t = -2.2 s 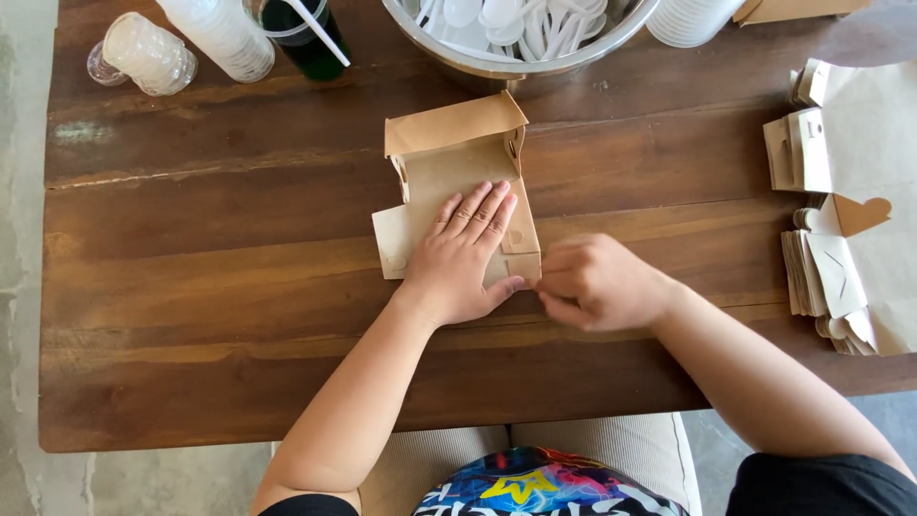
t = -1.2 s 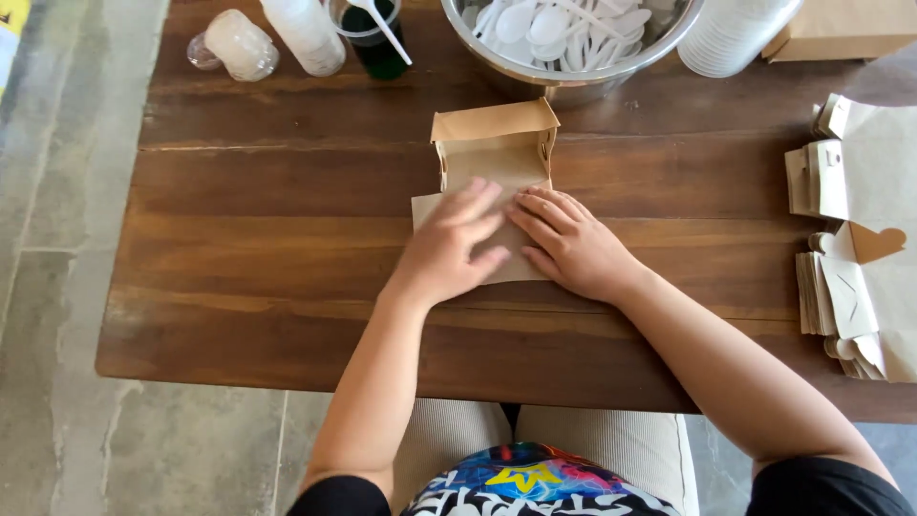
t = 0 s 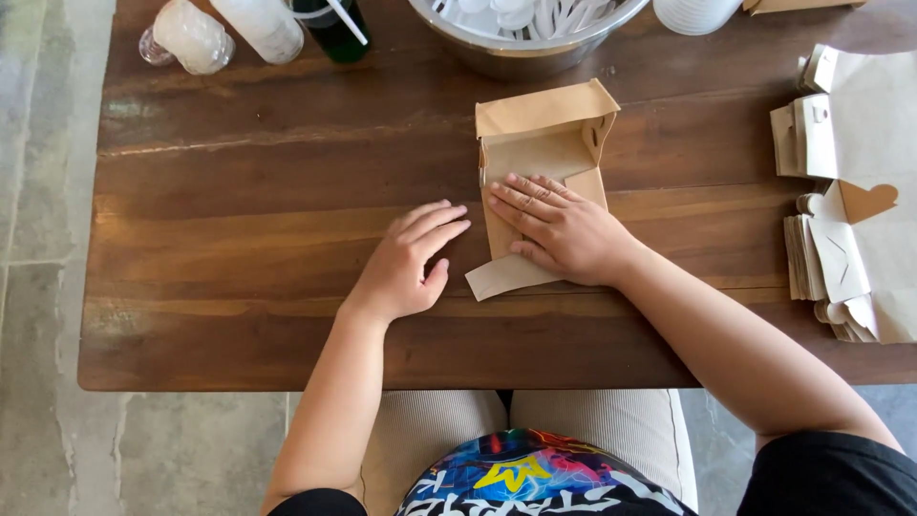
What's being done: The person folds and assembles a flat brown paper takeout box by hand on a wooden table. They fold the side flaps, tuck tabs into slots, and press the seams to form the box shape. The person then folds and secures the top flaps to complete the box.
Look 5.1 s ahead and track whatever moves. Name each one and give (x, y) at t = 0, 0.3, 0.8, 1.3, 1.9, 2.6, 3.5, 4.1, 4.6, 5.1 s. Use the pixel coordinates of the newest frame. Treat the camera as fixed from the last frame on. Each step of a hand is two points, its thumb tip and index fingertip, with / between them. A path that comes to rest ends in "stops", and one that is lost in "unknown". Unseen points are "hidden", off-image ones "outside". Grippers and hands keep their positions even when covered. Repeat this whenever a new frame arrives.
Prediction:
left hand: (445, 263)/(467, 226) (474, 266)/(483, 217) (493, 253)/(489, 217) (497, 259)/(494, 245) (511, 271)/(505, 245) (511, 303)/(503, 246) (506, 299)/(502, 254) (508, 286)/(501, 256) (507, 277)/(501, 254) (507, 278)/(500, 255)
right hand: (510, 247)/(491, 202) (514, 239)/(491, 202) (516, 241)/(504, 215) (516, 239)/(504, 215) (517, 241)/(502, 215) (513, 296)/(497, 215) (515, 291)/(497, 215) (517, 292)/(498, 215) (515, 294)/(498, 216) (516, 285)/(497, 214)

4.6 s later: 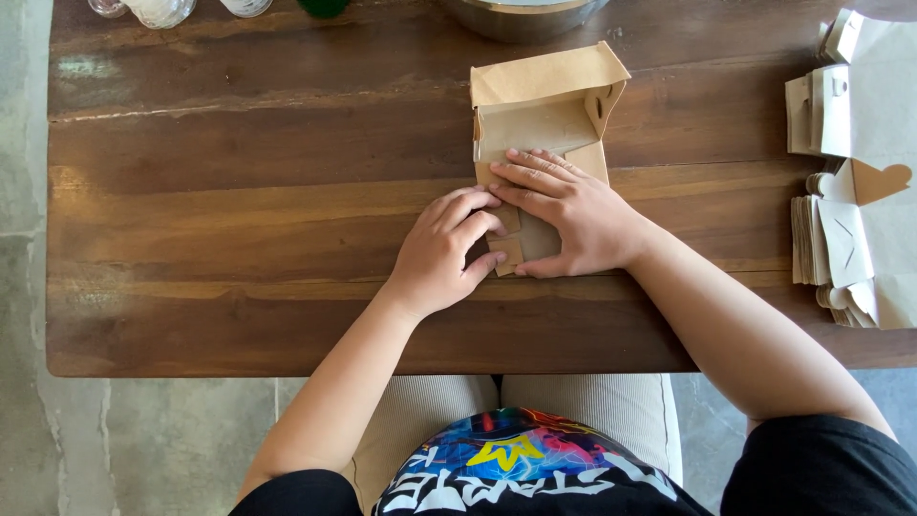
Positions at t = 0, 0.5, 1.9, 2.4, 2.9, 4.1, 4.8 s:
left hand: (503, 258)/(497, 234) (504, 260)/(496, 236) (516, 268)/(480, 191) (527, 331)/(493, 235) (524, 364)/(493, 291) (522, 305)/(483, 225) (519, 327)/(488, 251)

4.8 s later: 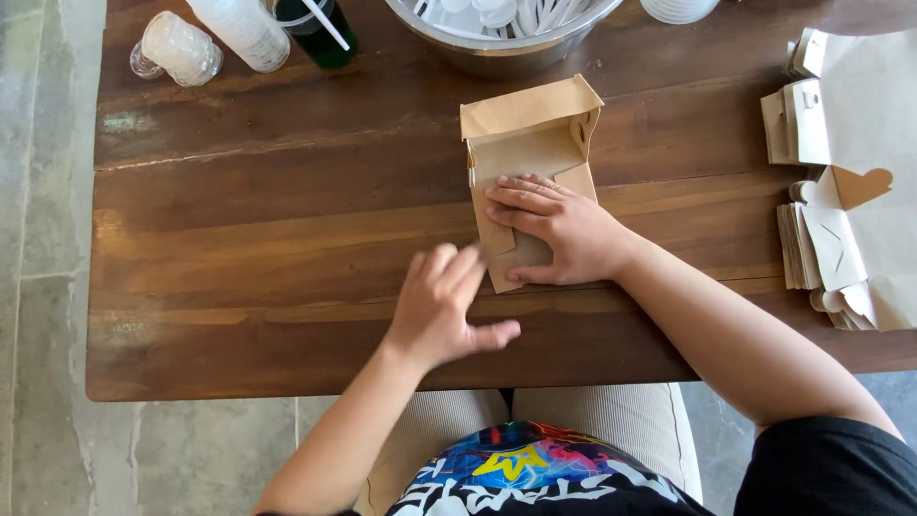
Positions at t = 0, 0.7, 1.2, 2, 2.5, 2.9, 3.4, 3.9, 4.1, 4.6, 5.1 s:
left hand: (514, 337)/(484, 266) (523, 339)/(490, 274) (518, 273)/(479, 200) (531, 288)/(483, 216) (528, 294)/(479, 217) (534, 381)/(492, 289) (523, 306)/(481, 233) (523, 309)/(479, 221) (517, 275)/(487, 207) (502, 317)/(493, 268) (488, 288)/(485, 294)

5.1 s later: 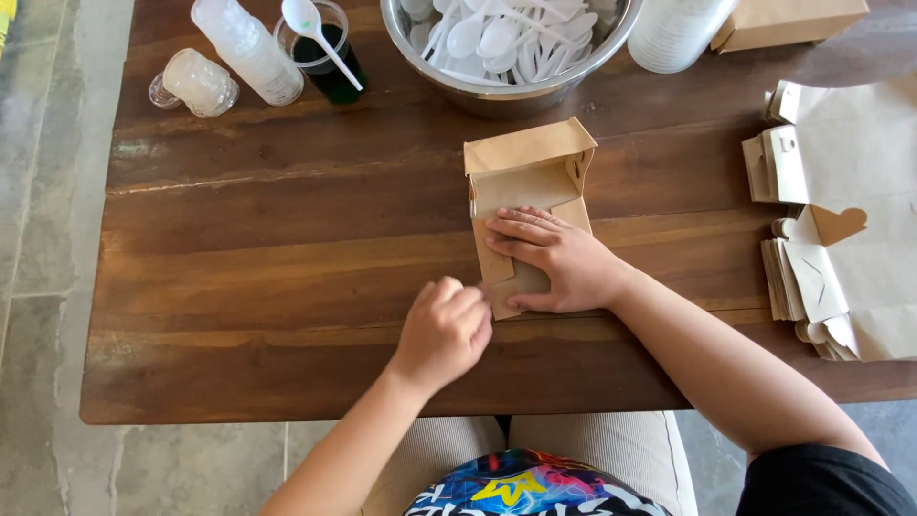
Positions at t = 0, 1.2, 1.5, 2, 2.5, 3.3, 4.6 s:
brown paper takeout box: (530, 214) (530, 214) (529, 212) (530, 216) (529, 216) (531, 216) (500, 181)
left hand: (486, 313)/(483, 319) (477, 276)/(482, 274) (480, 276)/(482, 277) (496, 324)/(496, 279) (514, 321)/(522, 246) (503, 313)/(487, 258) (536, 263)/(521, 256)
right hand: (506, 307)/(495, 246) (506, 306)/(495, 247) (504, 305)/(494, 246) (505, 305)/(490, 243) (576, 189)/(615, 137) (573, 233)/(598, 145) (557, 227)/(557, 209)

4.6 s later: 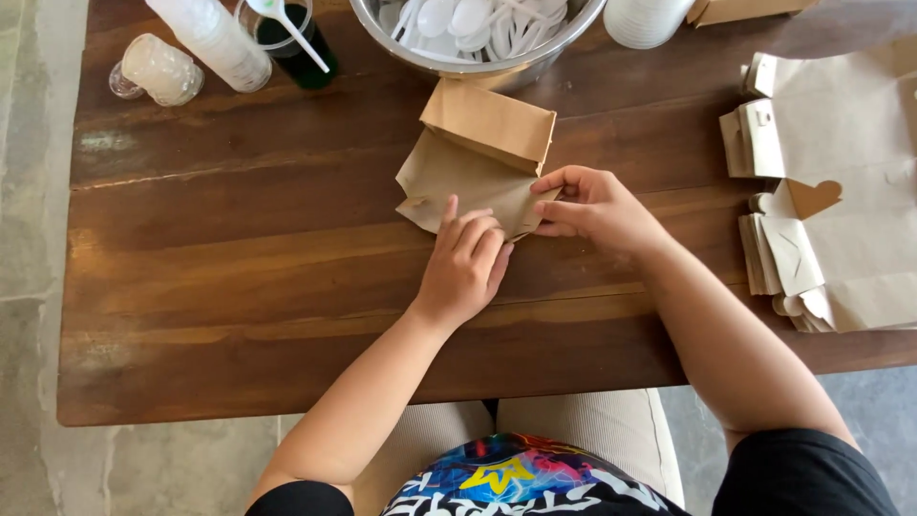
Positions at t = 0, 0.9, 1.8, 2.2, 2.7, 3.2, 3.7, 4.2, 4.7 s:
brown paper takeout box: (477, 165) (485, 159) (488, 155) (488, 154) (487, 153) (487, 154) (486, 154) (494, 152) (517, 161)
left hand: (516, 247)/(501, 240) (528, 236)/(509, 235) (524, 205)/(515, 210) (524, 205)/(521, 207) (523, 203)/(521, 209) (523, 203)/(521, 207) (519, 223)/(515, 224) (529, 228)/(526, 225) (450, 198)/(449, 177)
right hand: (536, 210)/(536, 191) (553, 226)/(539, 210) (543, 205)/(562, 218) (541, 206)/(557, 217) (542, 206)/(557, 217) (534, 216)/(552, 225) (532, 215)/(547, 224) (540, 211)/(543, 212) (558, 234)/(580, 217)

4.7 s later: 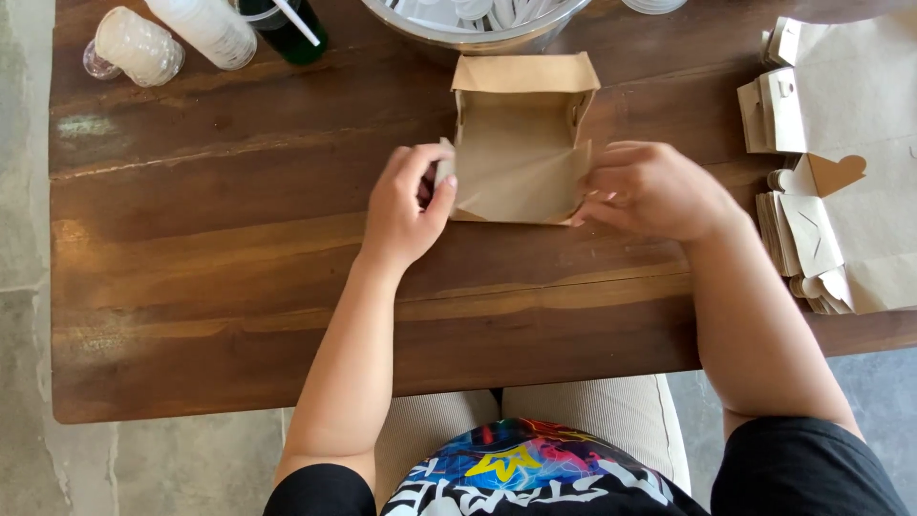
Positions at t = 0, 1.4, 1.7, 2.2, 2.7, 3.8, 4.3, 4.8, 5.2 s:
brown paper takeout box: (520, 140) (556, 138) (554, 138) (552, 138) (551, 138) (550, 137) (549, 136) (546, 131) (541, 132)
left hand: (450, 181)/(448, 159) (517, 214)/(519, 205) (519, 210)/(516, 206) (517, 206)/(508, 202) (510, 212)/(509, 195) (514, 222)/(513, 208) (515, 220)/(514, 207) (518, 221)/(520, 200) (523, 220)/(521, 202)
right hand: (565, 218)/(587, 200) (535, 228)/(526, 195) (528, 225)/(524, 199) (520, 228)/(520, 212) (526, 229)/(515, 208) (527, 233)/(524, 216) (528, 225)/(525, 216) stops

